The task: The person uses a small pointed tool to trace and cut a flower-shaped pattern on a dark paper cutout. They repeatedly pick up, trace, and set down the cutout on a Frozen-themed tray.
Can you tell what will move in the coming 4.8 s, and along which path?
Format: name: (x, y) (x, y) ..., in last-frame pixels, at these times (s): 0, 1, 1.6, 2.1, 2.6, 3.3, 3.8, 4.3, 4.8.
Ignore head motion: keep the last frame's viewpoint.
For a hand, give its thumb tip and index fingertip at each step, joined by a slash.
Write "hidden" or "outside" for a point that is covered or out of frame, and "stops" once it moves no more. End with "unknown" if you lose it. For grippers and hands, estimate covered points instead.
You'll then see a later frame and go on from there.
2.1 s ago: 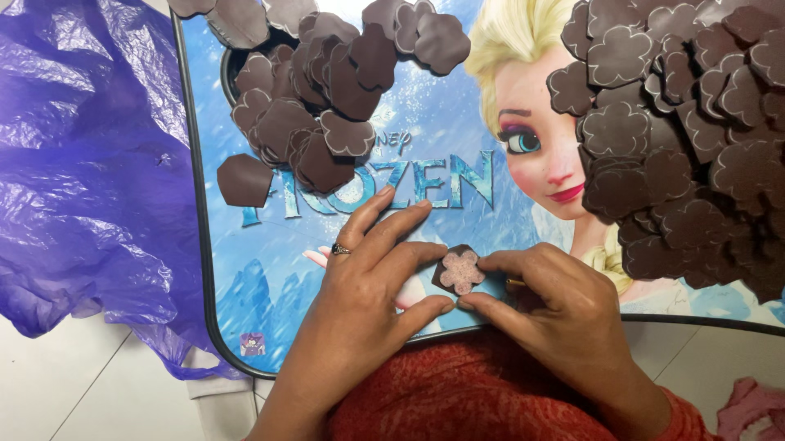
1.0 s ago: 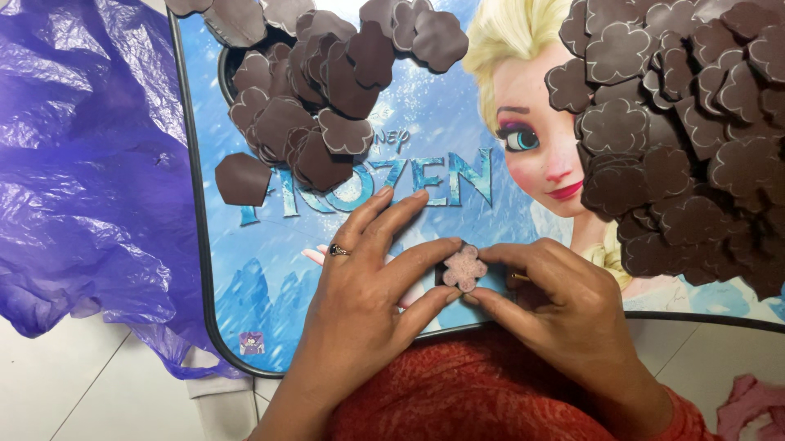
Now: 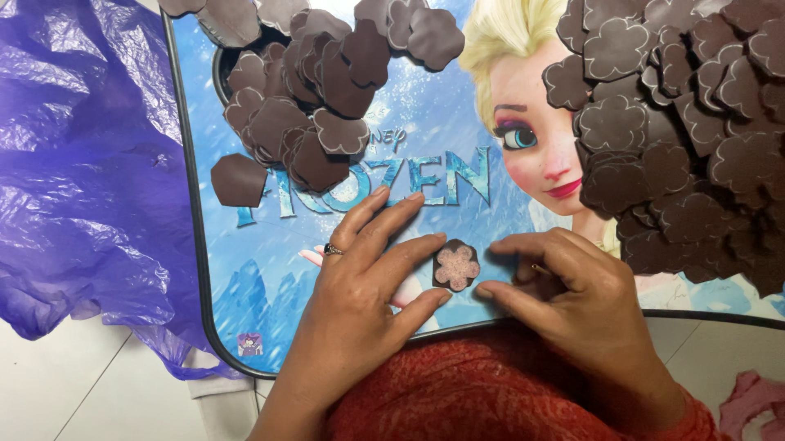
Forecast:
pale flower-shaped template: (457, 266) (434, 274) (449, 287) (555, 213) (547, 215) (537, 231) (542, 236) (573, 224) (523, 228)
dark brown rounded polygon cutout: (455, 265) (430, 273) (447, 284) (500, 216) (400, 242) hidden hidden (277, 239) (277, 239)
dark brown pentagon cutout: (318, 163) (318, 163) (318, 163) (318, 163) (318, 163) (318, 163) (325, 148) (513, 243) (503, 233)
thin pointed wooden stick: hidden hidden (510, 301) hidden hidden (613, 228) (618, 236) (665, 228) hidden
left hand: (444, 298)/(440, 241) (420, 300)/(413, 259) (441, 311)/(432, 272) (460, 278)/(451, 235) (426, 306)/(396, 254) (359, 153)/(306, 97) (299, 166)/(283, 168) (494, 250)/(484, 232) (504, 269)/(475, 218)
right hand: (483, 290)/(497, 246) (469, 282)/(470, 262) (461, 306)/(470, 257) (575, 226)/(578, 213) (569, 226)/(568, 210) (557, 238)/(558, 224) (562, 241)/(569, 226) (600, 228)/(589, 214) (553, 237)/(545, 208)

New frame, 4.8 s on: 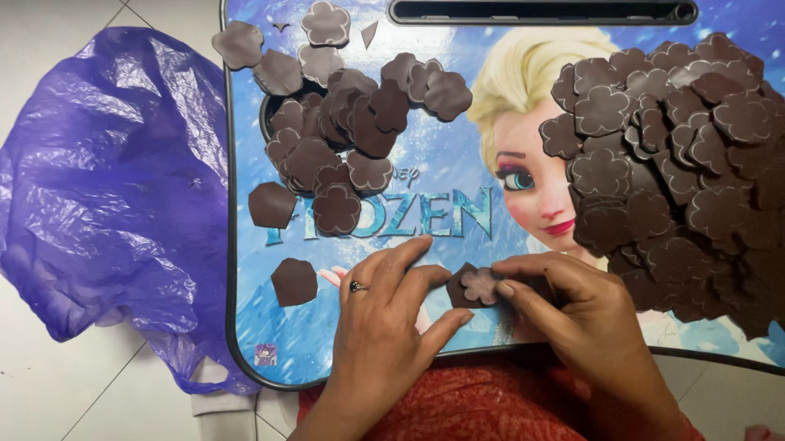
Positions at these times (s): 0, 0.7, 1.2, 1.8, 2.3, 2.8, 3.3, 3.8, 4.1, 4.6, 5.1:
pale flower-shaped template: (480, 285) (460, 281) (456, 280) (462, 283) (468, 282) stops
dark brown pentagon cutout: (465, 288) (455, 276) (450, 275) (462, 279) (469, 278) stops
thin pointed wooden stick: hidden hidden (494, 284) (509, 291) (520, 297) (517, 296) (518, 293) (525, 291) (523, 295) (520, 300) (519, 301)
left hand: (465, 316)/(443, 276) (461, 308)/(436, 271) (455, 311)/(434, 267) (454, 304)/(443, 273) (461, 306)/(448, 272) stops
right hand: (508, 291)/(503, 268) (481, 276)/(474, 256) (473, 280)/(471, 259) (480, 313)/(487, 267) (506, 302)/(492, 264) (483, 308)/(492, 267) (482, 307)/(492, 264) (485, 309)/(504, 268) (485, 313)/(499, 268) stops

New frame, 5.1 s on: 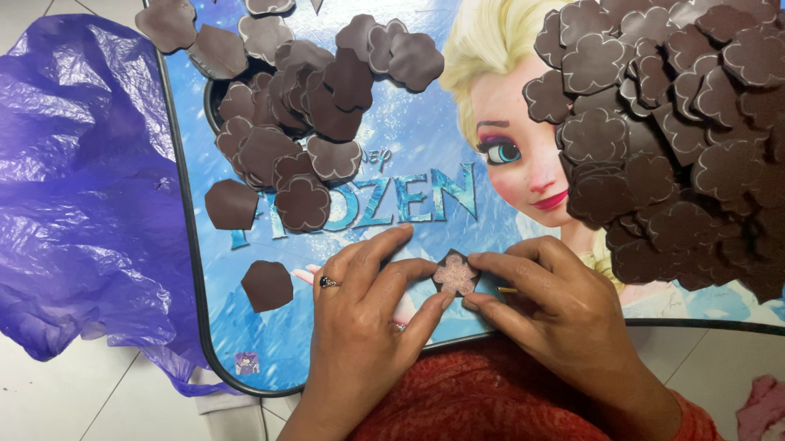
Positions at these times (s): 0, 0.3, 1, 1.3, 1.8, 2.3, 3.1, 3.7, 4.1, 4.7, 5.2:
pale flower-shaped template: (454, 274) (454, 275) (453, 278) (450, 280) (444, 278) stops
dark brown pentagon cutout: (454, 273) (454, 272) (453, 278) (450, 279) (444, 277) stops
thin pointed wooden stick: (508, 290) (507, 289) (611, 297) (513, 328) (470, 338) (466, 330) (472, 318) (476, 302) (481, 299) (478, 298) (488, 288)
left hand: (446, 299)/(428, 271) (445, 299)/(428, 272) (438, 334)/(451, 284) (444, 342)/(447, 292) (441, 344)/(433, 311) (439, 344)/(434, 298) (435, 337)/(430, 287) (437, 339)/(437, 285) (434, 338)/(436, 284) (451, 327)/(432, 287) (449, 328)/(437, 285)
right hand: (470, 304)/(481, 257) (470, 305)/(480, 256) (595, 280)/(559, 262) (502, 321)/(494, 311) (454, 337)/(450, 322) (456, 325)/(452, 318) (451, 303)/(449, 296) (458, 292)/(459, 287) (461, 287)/(462, 283) (461, 288)/(460, 286) (471, 278)/(471, 273)

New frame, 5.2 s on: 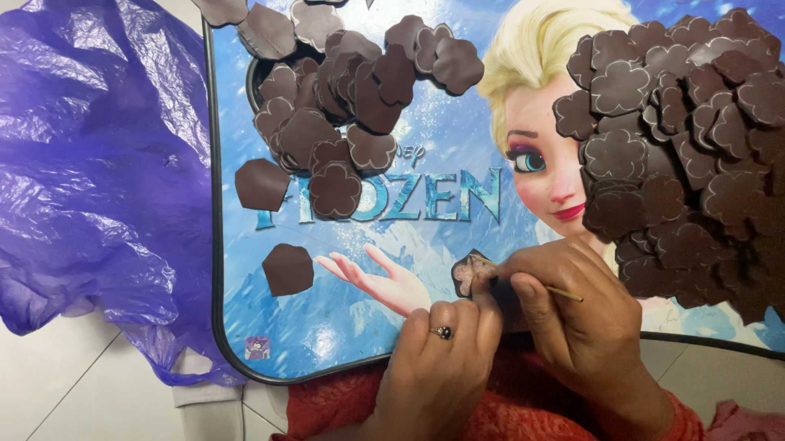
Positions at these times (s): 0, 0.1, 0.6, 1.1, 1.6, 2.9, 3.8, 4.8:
pale flower-shaped template: (472, 273) (474, 272) (475, 269) (477, 272) (480, 273) (482, 272) (493, 273) (494, 279)
dark brown pentagon cutout: (472, 272) (474, 271) (475, 269) (477, 272) (480, 273) (482, 272) (494, 272) (494, 278)
thin pointed wooden stick: (532, 282) (535, 278) (537, 277) (542, 282) (549, 280) (557, 290) (562, 297) (543, 320)
left hand: (480, 322)/(470, 279) (479, 318)/(472, 281) (481, 316)/(474, 282) (479, 325)/(477, 293) (481, 326)/(480, 292) (500, 326)/(494, 267) (479, 310)/(501, 266) (493, 297)/(499, 279)
right hand: (516, 271)/(515, 267) (521, 268)/(520, 266) (523, 265)/(522, 266) (529, 274)/(528, 275) (540, 272)/(536, 272) (546, 280)/(543, 281) (549, 285)/(548, 287) (529, 312)/(530, 312)

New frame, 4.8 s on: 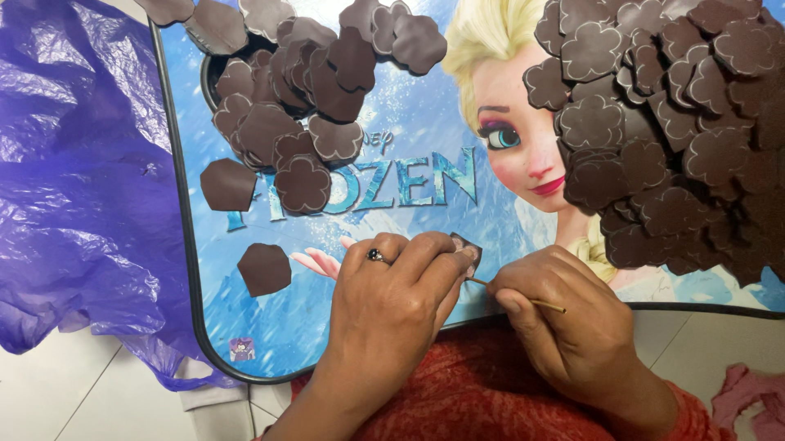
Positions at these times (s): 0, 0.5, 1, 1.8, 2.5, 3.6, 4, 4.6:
thin pointed wooden stick: (515, 294) (519, 293) (508, 296) (510, 295) (502, 299) (516, 294) (520, 261) (497, 258)
left hand: (464, 274)/(468, 255) (465, 276)/(468, 257) (451, 277)/(463, 261) (448, 279)/(461, 258) (447, 278)/(460, 260) (435, 297)/(459, 246) (450, 300)/(456, 252) (457, 307)/(455, 264)
right hand: (500, 287)/(502, 287) (505, 287)/(507, 284) (492, 291)/(495, 289) (495, 286)/(495, 284) (488, 295)/(488, 288) (503, 288)/(502, 285) (512, 251)/(508, 250) (485, 251)/(482, 249)

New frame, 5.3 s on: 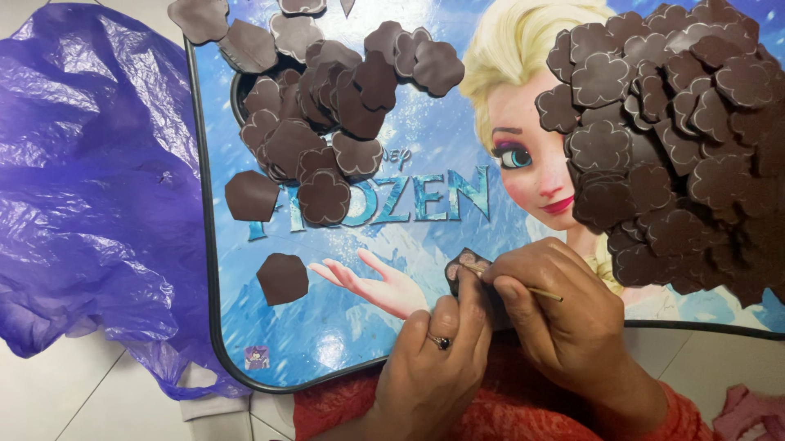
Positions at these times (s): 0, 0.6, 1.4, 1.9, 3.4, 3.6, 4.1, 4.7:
pale flower-shaped template: (467, 269) (468, 270) (478, 271) (484, 276) (513, 275) (526, 264) (552, 319) (569, 275)
dark brown pentagon cutout: (467, 269) (468, 269) (466, 271) (469, 275) (567, 214) stops
dark brown scalloped cutout: (438, 67) (438, 67) (438, 67) (438, 67) (438, 67) (438, 67) (458, 60) (480, 265)
thin pointed wooden stick: (515, 283) (536, 272) (551, 279) hidden hidden hidden hidden hidden
left hand: (469, 328)/(470, 280) (465, 326)/(472, 274) (470, 316)/(486, 266) (490, 285)/(483, 261) (491, 279)/(494, 261) (515, 228)/(505, 206) (485, 36)/(483, 8) (503, 259)/(506, 211)
right hand: (500, 274)/(499, 270) (527, 259)/(524, 260) (541, 268)/(539, 272) (581, 273)/(558, 248) (524, 289)/(524, 252) (553, 277)/(552, 256) (576, 326)/(578, 307) (598, 279)/(590, 257)

